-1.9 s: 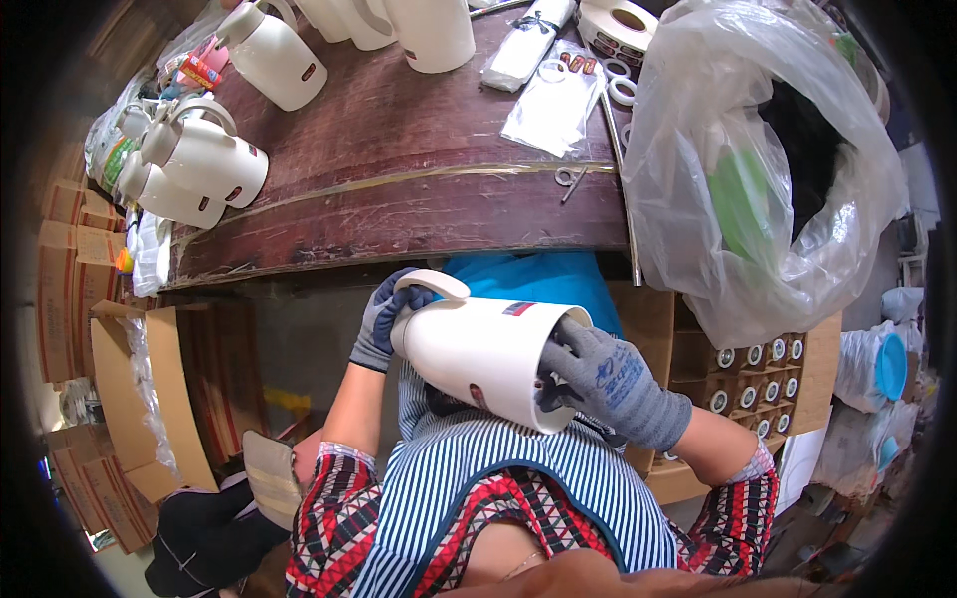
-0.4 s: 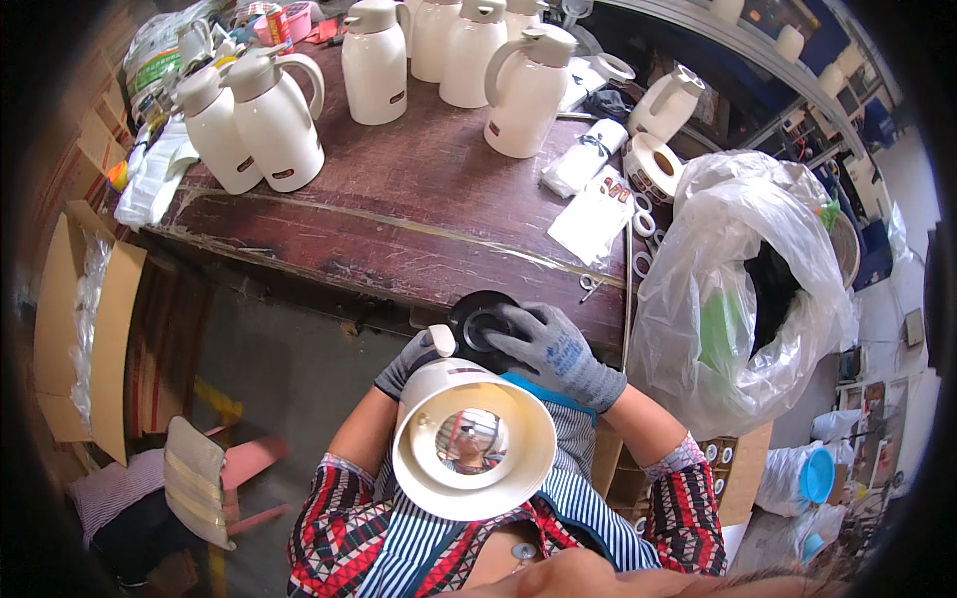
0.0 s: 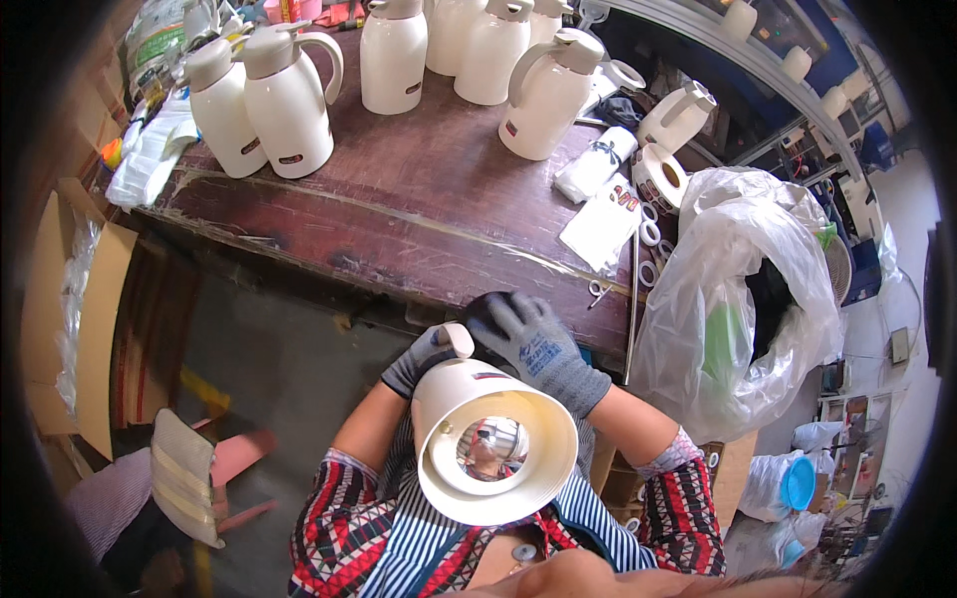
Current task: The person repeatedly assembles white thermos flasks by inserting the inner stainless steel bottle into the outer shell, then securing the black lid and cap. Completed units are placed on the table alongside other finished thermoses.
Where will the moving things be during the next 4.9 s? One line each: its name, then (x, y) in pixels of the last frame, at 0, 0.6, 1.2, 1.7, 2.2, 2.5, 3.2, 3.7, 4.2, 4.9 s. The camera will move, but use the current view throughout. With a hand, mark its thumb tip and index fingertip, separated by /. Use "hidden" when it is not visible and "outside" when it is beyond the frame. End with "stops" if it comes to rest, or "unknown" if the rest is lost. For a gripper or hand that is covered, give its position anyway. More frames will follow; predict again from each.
white thermos shell with handle: (484, 429) (496, 432) (468, 362) (458, 356) (497, 330) (520, 326) (551, 343) (562, 352) (542, 377) (461, 353)
black round base cap: (493, 318) (496, 322) (514, 269) (521, 329) (611, 321) (636, 318) (635, 347) (644, 361) (589, 347) (532, 332)
small metal T-shaped key: (598, 293) (598, 293) (598, 293) (598, 293) (598, 293) (598, 293) (598, 293) (598, 293) (588, 308) (574, 328)
beige thermos lid: hidden hidden hidden (375, 380) (377, 357) (381, 349) hidden hidden hidden (382, 382)
shiny silver inner bottle: (492, 448) (503, 451) (499, 351) hidden hidden hidden hidden hidden hidden hidden
left hand: (470, 352)/(469, 347) (473, 351)/(479, 336) (370, 343)/(382, 344) (368, 327)/(377, 316) (380, 317)/(368, 295) (380, 313)/(371, 288) (468, 363)/(445, 308) (477, 368)/(454, 325) (498, 409)/(534, 394) (379, 323)/(384, 321)
right hand: (488, 358)/(480, 311) (517, 314)/(542, 265) (505, 292)/(515, 252) (535, 378)/(531, 275) (609, 350)/(611, 281) (637, 363)/(632, 267) (639, 323)/(613, 296) (680, 346)/(632, 307) (586, 374)/(563, 341) (575, 354)/(578, 324)

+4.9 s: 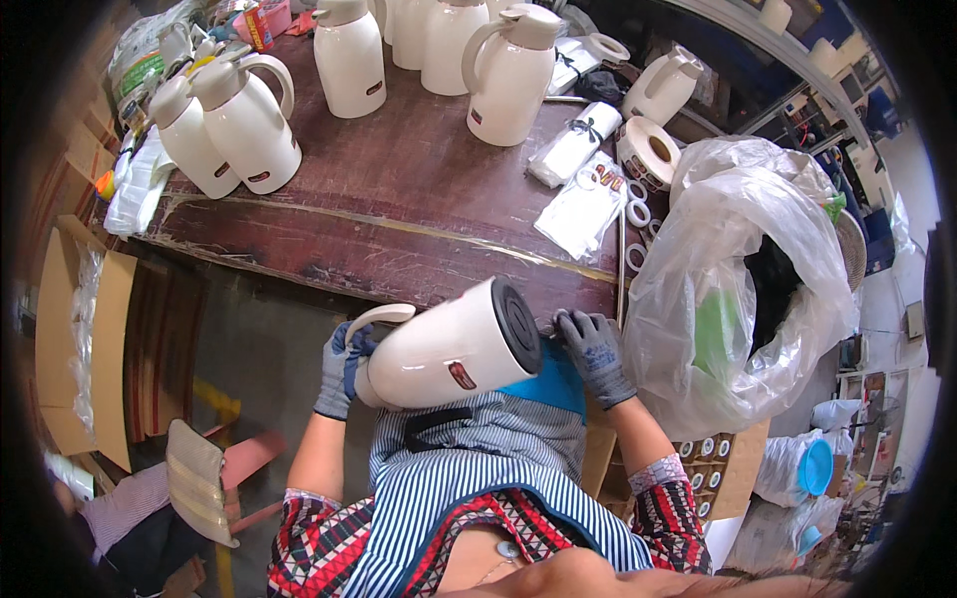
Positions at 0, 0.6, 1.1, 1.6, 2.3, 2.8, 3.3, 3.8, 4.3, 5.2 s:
white thermos shell with handle: (444, 350) (452, 358) (448, 367) (433, 390) (466, 355) (500, 365) (535, 375) (508, 388) (526, 408) (535, 416)
black round base cap: (516, 326) (523, 339) (521, 358) (505, 384) (543, 340) (602, 375) (616, 360) (547, 373) (562, 356) (582, 411)
small metal T-shaped key: (558, 320) (543, 323) (536, 336) (554, 314) (575, 287) (575, 287) (575, 287) (564, 290) (606, 346) (591, 383)
beige thermos lid: (366, 383) (371, 377) (369, 371) (373, 373) (379, 375) (382, 364) hidden hidden hidden hidden
left hand: (359, 325)/(366, 323) (375, 330)/(375, 318) (376, 323)/(387, 319) (412, 333)/(425, 340) (384, 324)/(391, 317) (402, 332)/(391, 305) (439, 357)/(442, 342) (502, 405)/(509, 356) (523, 387)/(527, 342) (550, 438)/(559, 389)
right hand: (563, 346)/(564, 315) (543, 330)/(553, 334) (541, 357)/(538, 338) (550, 371)/(535, 374) (543, 352)/(543, 301) (620, 364)/(598, 314) (667, 363)/(641, 315) (561, 322)/(569, 276) (617, 353)/(617, 334) (610, 397)/(606, 381)

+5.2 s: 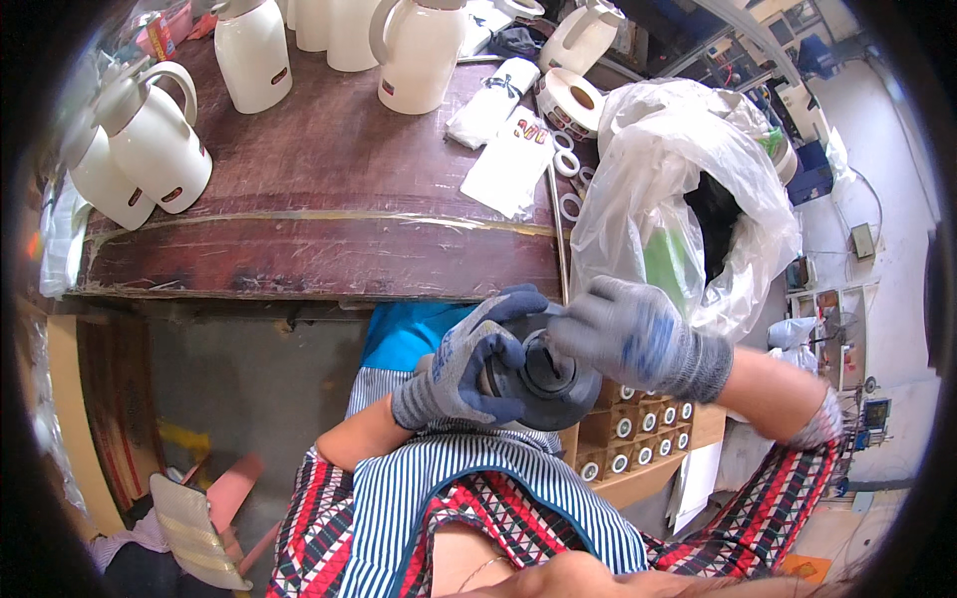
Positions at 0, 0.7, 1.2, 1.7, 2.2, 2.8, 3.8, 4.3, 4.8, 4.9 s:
white thermos shell with handle: (501, 389) (492, 402) (478, 382) (526, 402) (523, 399) (522, 384) (433, 343) (432, 341) (382, 345) (377, 347)
black round base cap: (549, 374) (534, 385) (530, 362) (606, 417) hidden hidden (517, 332) (515, 320) (451, 320) (445, 321)
small metal T-shaped key: (552, 344) (494, 274) (468, 243) (468, 243) (468, 243) (468, 243) (468, 243) (468, 243) (466, 253) (483, 285)
beige thermos lid: hidden hidden hidden (437, 382) hidden hidden (341, 361) (352, 370) (309, 379) (307, 381)
left hand: (521, 407)/(519, 357) (528, 436)/(525, 378) (502, 420)/(497, 334) (462, 349)/(452, 306) (454, 389)/(485, 350) (441, 385)/(443, 345) (344, 316)/(344, 301) (341, 333)/(336, 314) (296, 332)/(295, 326) (293, 333)/(293, 327)
right hand: (574, 355)/(567, 340) (577, 398)/(560, 387) (508, 255)/(495, 216) (610, 425)/(604, 387) (598, 387)/(559, 379) (612, 373)/(566, 357) (527, 337)/(511, 274) (515, 318)/(489, 264) (478, 298)/(472, 256) (492, 310)/(482, 279)

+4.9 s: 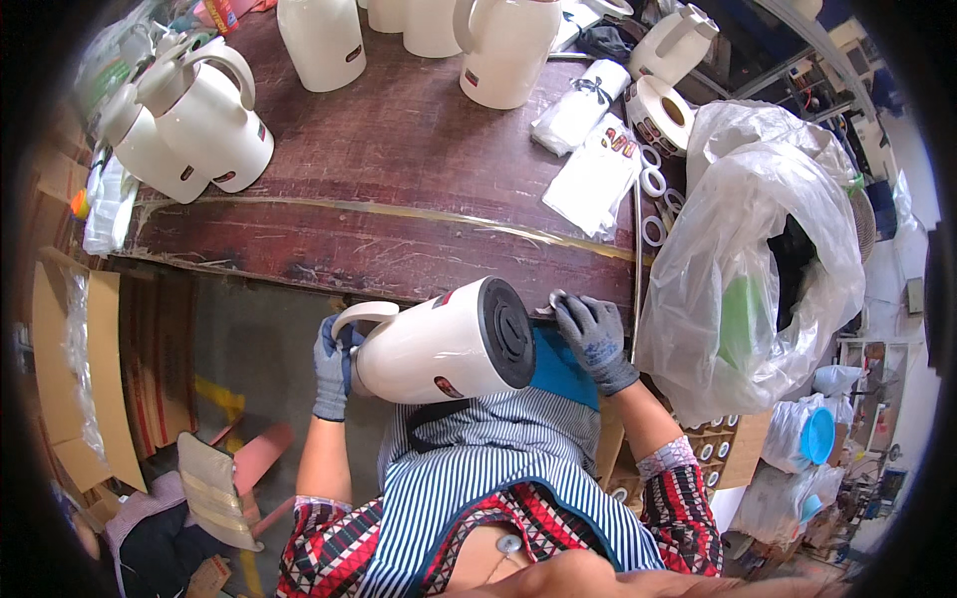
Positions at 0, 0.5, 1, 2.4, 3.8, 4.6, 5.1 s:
white thermos shell with handle: (434, 348) (438, 353) (455, 365) (449, 295) (492, 285) (495, 294) (501, 298)
black round base cap: (507, 332) (518, 345) (546, 365) hidden hidden hidden hidden
small metal T-shaped key: (553, 303) (534, 334) (555, 361) hidden hidden hidden hidden
beige thermos lid: (356, 372) (352, 368) (348, 364) (463, 194) (641, 199) (567, 273) (577, 275)
left hand: (348, 324)/(348, 316) (344, 325)/(343, 313) (347, 351)/(336, 334) (478, 341)/(438, 285) (455, 295)/(448, 279) (470, 319)/(454, 303) (477, 315)/(464, 298)
right hand: (557, 330)/(553, 297) (531, 342)/(535, 321) (551, 363)/(553, 355) (455, 241)/(456, 160) (620, 288)/(587, 108) (565, 357)/(513, 244) (577, 358)/(539, 269)

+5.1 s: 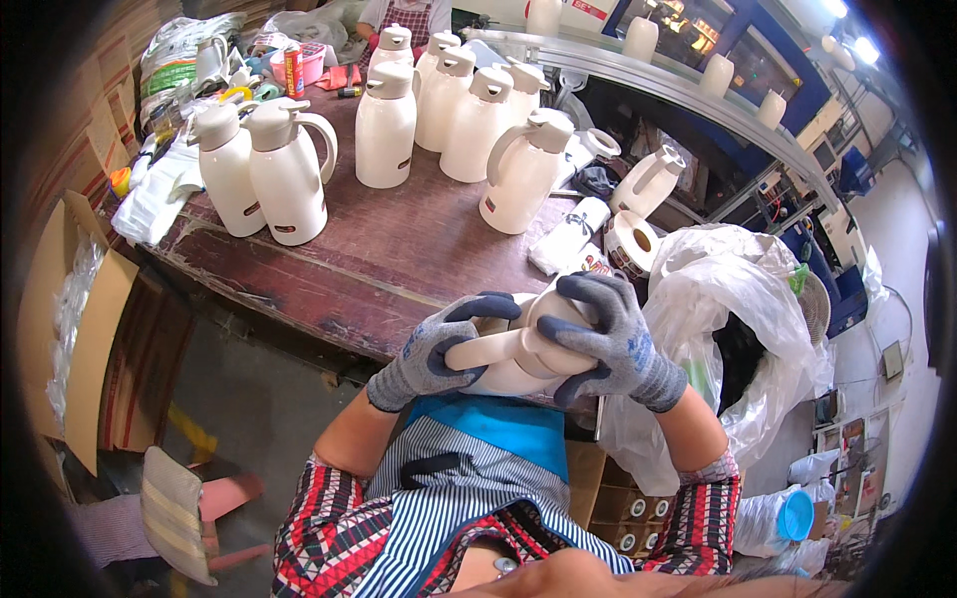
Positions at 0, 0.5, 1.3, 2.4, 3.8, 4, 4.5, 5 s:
white thermos shell with handle: (508, 353) (520, 356) (490, 363) (557, 347) (375, 435) (385, 418) (434, 405) (463, 386)
black round base cap: hidden hidden hidden hidden (371, 433) (436, 418) (517, 415) hidden
beige thermos lid: (561, 332) (567, 328) (533, 324) (570, 298) hidden hidden hidden hidden
left hand: (488, 367)/(481, 354) (503, 364)/(495, 345) (478, 355)/(486, 313) (514, 395)/(540, 354) (323, 383)/(346, 373) (335, 371)/(351, 369) (332, 350)/(335, 345) (344, 343)/(338, 332)
right hand: (558, 396)/(539, 327) (564, 330)/(564, 262) (521, 394)/(482, 321) (525, 383)/(534, 360) (533, 405)/(539, 380) (555, 410)/(560, 393) (546, 418)/(555, 397) (562, 391)/(564, 381)

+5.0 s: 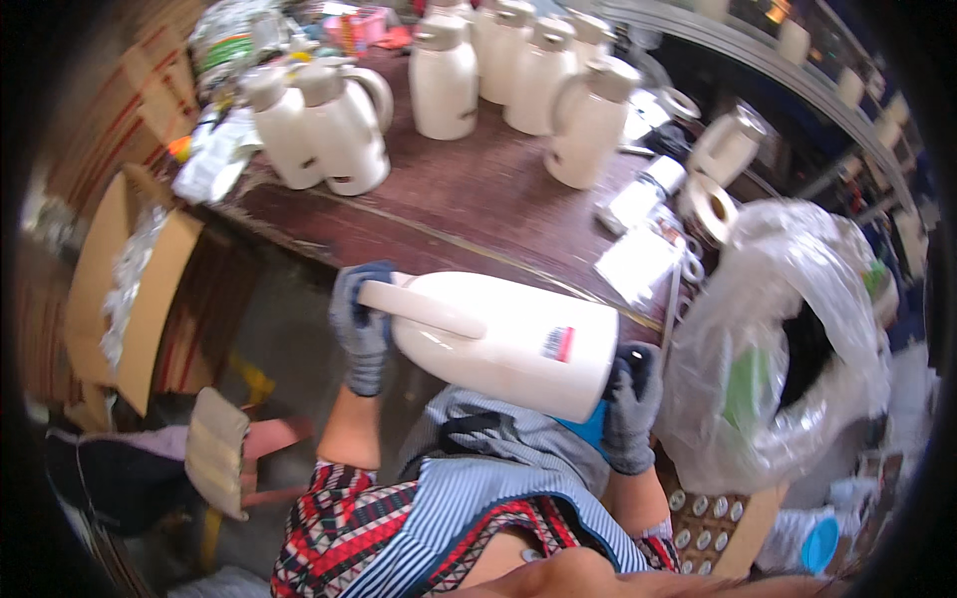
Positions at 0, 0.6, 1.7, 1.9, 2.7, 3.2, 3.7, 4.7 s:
white thermos shell with handle: (501, 341) (331, 187) (353, 144) (349, 130) (361, 136) stops
beige thermos lid: hidden (306, 121) (330, 84) (328, 68) (325, 72) stops
white thermos shell with handle: (444, 81) (444, 81) (444, 81) (444, 81) (479, 250) (501, 359) (579, 397) (542, 394)
shiny silver inner bottle: hidden hidden hidden hidden hidden hidden (696, 517) (632, 482)
left hand: (388, 287)/(384, 277) (324, 124)/(324, 116) (337, 106)/(349, 88) (326, 92)/(349, 72) (377, 170)/(382, 160) (437, 307)/(441, 293) (629, 496)/(678, 468) (540, 344)/(541, 305)
right hand: (614, 361)/(617, 350) (609, 316)/(614, 308) (602, 344)/(613, 311) (607, 340)/(618, 308) (631, 477)/(649, 465) (649, 495)/(668, 485) (685, 519)/(706, 506) (648, 526)/(642, 496)

